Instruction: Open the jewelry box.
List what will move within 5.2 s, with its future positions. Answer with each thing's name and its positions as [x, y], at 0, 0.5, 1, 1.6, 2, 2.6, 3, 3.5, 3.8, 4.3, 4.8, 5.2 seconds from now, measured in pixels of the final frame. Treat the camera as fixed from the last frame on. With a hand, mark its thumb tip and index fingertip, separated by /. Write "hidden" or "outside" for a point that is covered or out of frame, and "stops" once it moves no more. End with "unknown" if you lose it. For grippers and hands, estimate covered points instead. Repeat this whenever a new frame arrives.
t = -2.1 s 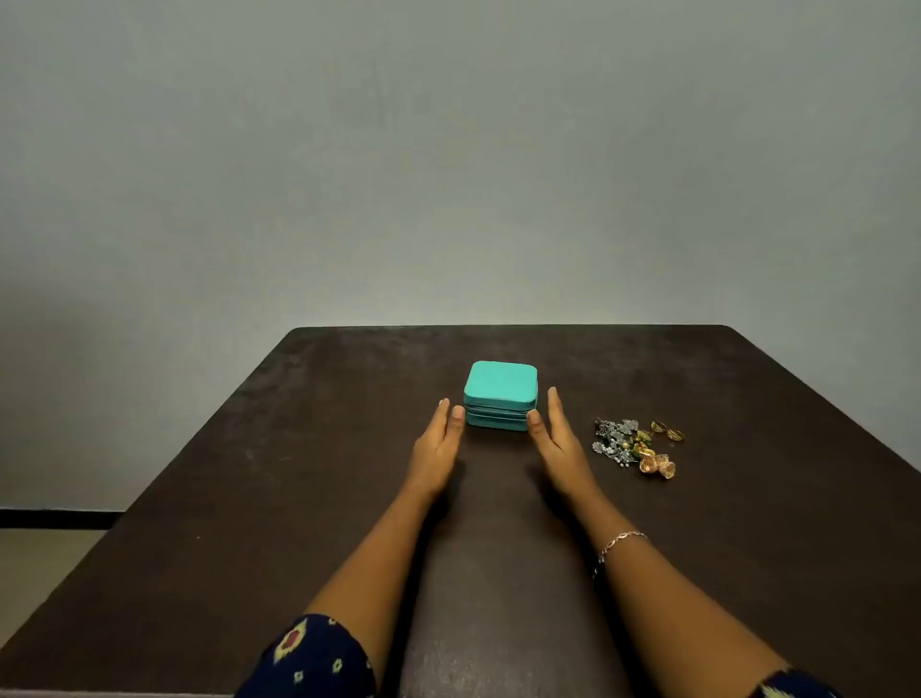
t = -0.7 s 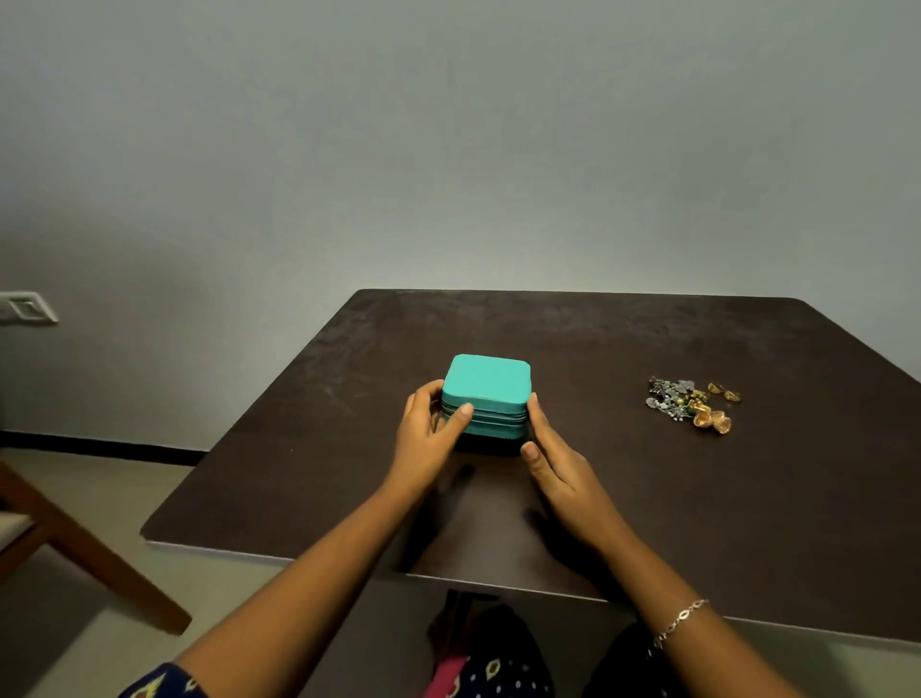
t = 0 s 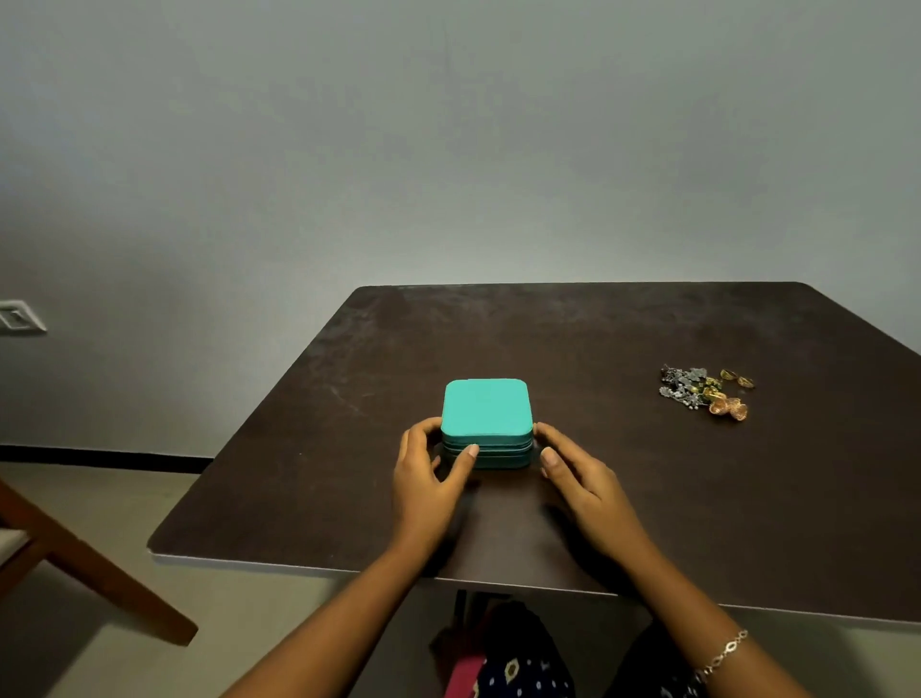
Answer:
left hand: [471, 446]/[452, 420] [494, 438]/[467, 392] [495, 440]/[472, 395] [494, 436]/[469, 395] [492, 438]/[467, 395] [474, 424]/[443, 413] [512, 458]/[472, 485] [501, 489]/[487, 487] [468, 447]/[459, 452] [432, 443]/[423, 451] [427, 409]/[421, 419] [434, 391]/[428, 399]
right hand: [534, 448]/[527, 418] [522, 393]/[494, 376] [518, 392]/[504, 390] [543, 405]/[538, 405] [534, 459]/[539, 457] [522, 384]/[526, 376] [488, 400]/[497, 374] [490, 401]/[499, 374] [490, 403]/[497, 374] [490, 406]/[496, 377] stops

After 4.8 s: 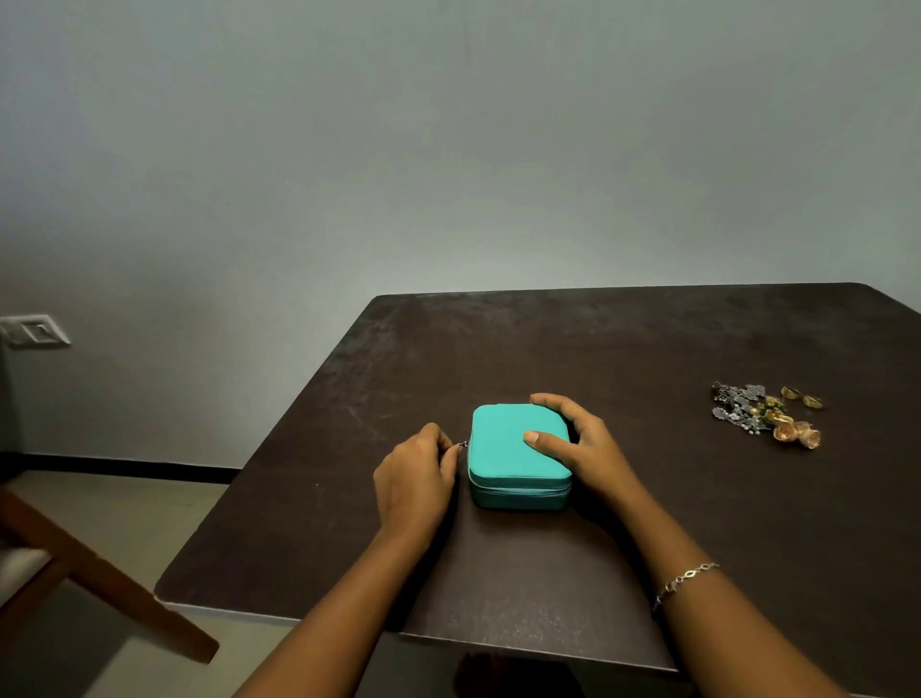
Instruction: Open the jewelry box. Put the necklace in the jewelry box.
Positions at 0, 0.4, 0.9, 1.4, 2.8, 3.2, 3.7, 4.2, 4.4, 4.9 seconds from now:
teal jewelry box: [520, 456] [520, 456] [520, 456] [519, 455] [521, 432] stops
left hand: [454, 435]/[447, 446] [461, 414]/[454, 423] [455, 406]/[463, 406] [530, 498]/[502, 404] [521, 497]/[478, 405] [523, 491]/[486, 403] [473, 438]/[479, 406] [479, 450]/[478, 408] [479, 450]/[479, 408] [466, 421]/[478, 396]
right hand: [523, 437]/[525, 401] [523, 438]/[524, 402] [528, 428]/[526, 395] [542, 497]/[522, 413] [560, 350]/[547, 371] [577, 369]/[574, 364] [523, 419]/[513, 413] [518, 425]/[521, 410] [516, 424]/[517, 409] [516, 401]/[514, 404]

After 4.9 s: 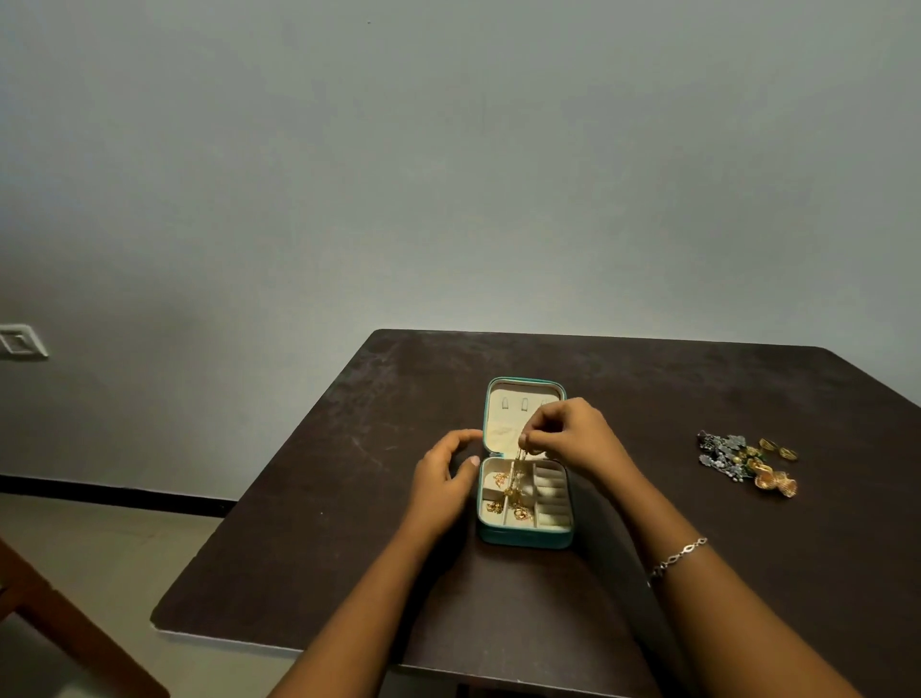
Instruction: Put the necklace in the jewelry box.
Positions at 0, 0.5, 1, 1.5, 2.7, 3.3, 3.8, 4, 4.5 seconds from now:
gold necklace with pearl pendant: [518, 474] [516, 454] [521, 446] [525, 445] [530, 386] [547, 382] [565, 401] [573, 410] [577, 418]
left hand: [474, 457]/[488, 432] [516, 436]/[520, 422] [512, 436]/[513, 435] [508, 429]/[511, 434] [499, 455]/[501, 450] [499, 442]/[508, 449] [491, 441]/[505, 450] [490, 440]/[504, 448] [482, 435]/[491, 444]
right hand: [524, 439]/[522, 442] [526, 405]/[522, 405] [532, 410]/[521, 410] [536, 409]/[525, 412] [571, 285]/[555, 285] [606, 282]/[590, 280] [647, 320]/[633, 315] [656, 333]/[642, 328] [671, 374]/[658, 370]

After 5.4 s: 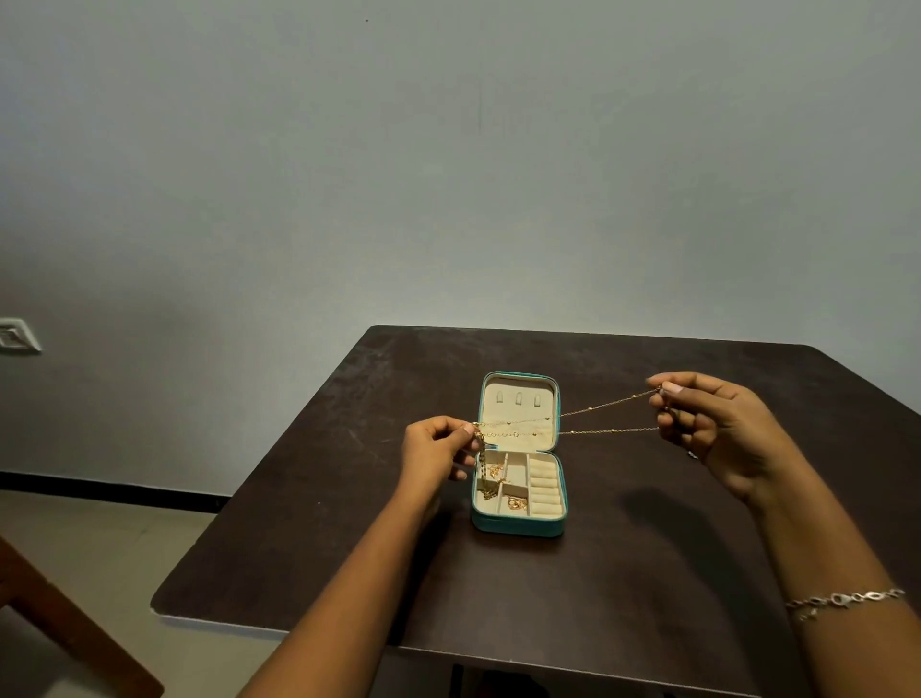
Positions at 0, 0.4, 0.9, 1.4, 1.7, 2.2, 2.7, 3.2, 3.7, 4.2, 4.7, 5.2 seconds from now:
gold necklace with pearl pendant: [568, 423] [566, 430] [558, 469] [545, 482] [555, 465] [561, 466] [589, 488] [633, 475] [645, 483] [637, 490] [623, 484] [623, 484]
left hand: [469, 425]/[480, 432] [462, 422]/[476, 430] [462, 421]/[476, 428] [485, 416]/[493, 424] [469, 411]/[482, 419] [469, 402]/[483, 407] [486, 393]/[492, 399] [584, 374]/[576, 381] [596, 402]/[608, 408] [588, 423]/[601, 429] [619, 398]/[620, 402] [504, 439]/[510, 441]
right hand: [660, 388]/[644, 383] [653, 408]/[638, 403] [637, 468]/[629, 458] [603, 479]/[582, 477] [627, 488]/[609, 485] [627, 520]/[618, 512] [646, 568]/[636, 561] [643, 577]/[636, 574] [641, 576]/[635, 579] [643, 580]/[628, 575] [645, 564]/[624, 539] [647, 568]/[624, 555]

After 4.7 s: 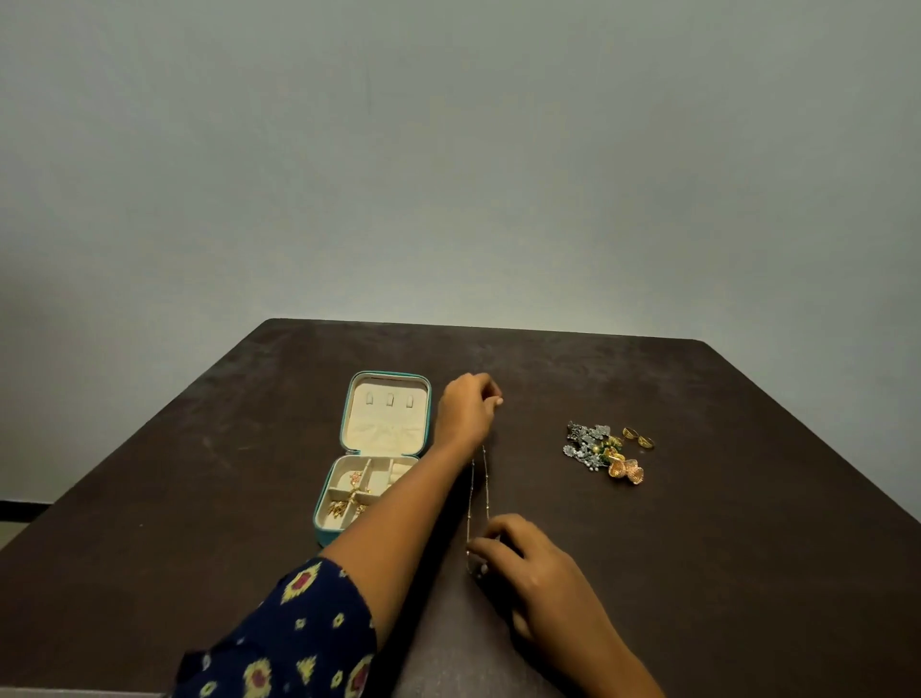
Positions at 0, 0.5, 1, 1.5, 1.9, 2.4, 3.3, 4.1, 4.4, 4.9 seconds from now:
gold chain necklace: [365, 513] [365, 513] [365, 513] [362, 505] [359, 498] [354, 489] [329, 478] [340, 443] [347, 424] [367, 409]
left hand: [494, 395]/[496, 399] [353, 444]/[358, 446] [316, 492]/[321, 487] [321, 497]/[329, 489] [339, 494]/[353, 477] [338, 489]/[332, 487] [330, 447]/[334, 447] [339, 451]/[342, 449] [330, 452]/[337, 450] [302, 447]/[305, 449]
right hand: [487, 573]/[467, 548] [478, 580]/[464, 565] [409, 510]/[404, 507] [369, 485]/[376, 467] [362, 482]/[366, 485] [370, 484]/[361, 491] [335, 463]/[329, 457] [353, 373]/[349, 380] [364, 341]/[361, 349] [428, 318]/[429, 322]

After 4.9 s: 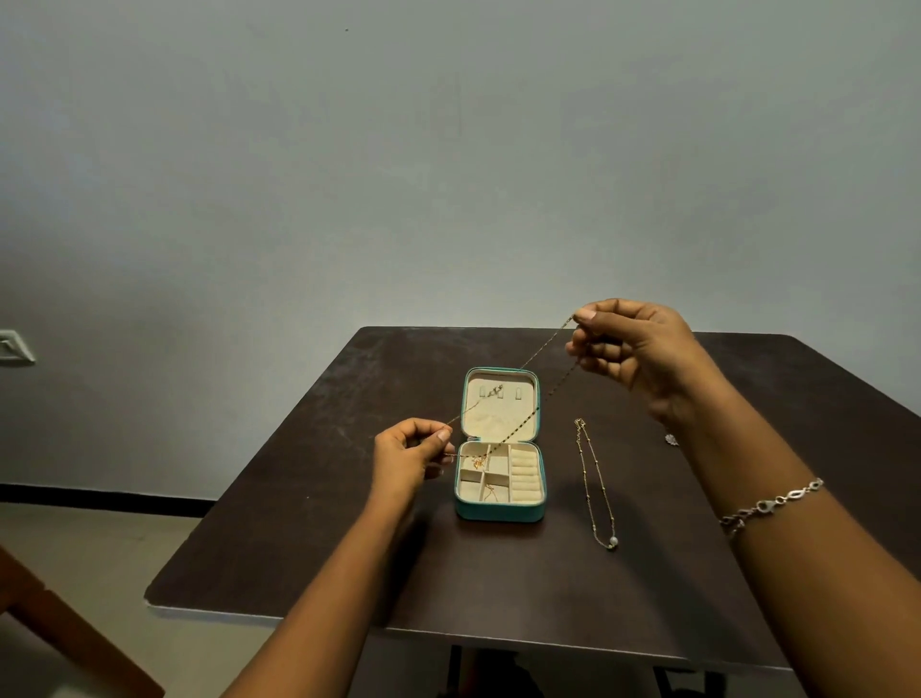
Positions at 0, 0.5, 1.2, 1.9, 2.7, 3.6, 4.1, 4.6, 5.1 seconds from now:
gold chain necklace: [515, 394] [534, 408] [589, 473] [628, 471] [634, 485] [627, 470] stops
left hand: [446, 431]/[452, 432] [433, 428]/[440, 424] [481, 412]/[488, 414] [602, 389]/[600, 389] [607, 418]/[605, 417] [541, 412]/[539, 426] [455, 460]/[463, 454] [463, 466]/[473, 452] [461, 469]/[469, 457]
right hand: [574, 313]/[579, 316] [636, 383]/[634, 373] [693, 525]/[693, 523] [660, 558]/[671, 565] [665, 552]/[658, 537] [660, 551]/[668, 558] [602, 523]/[603, 526] [505, 435]/[487, 436] [482, 461]/[494, 451]

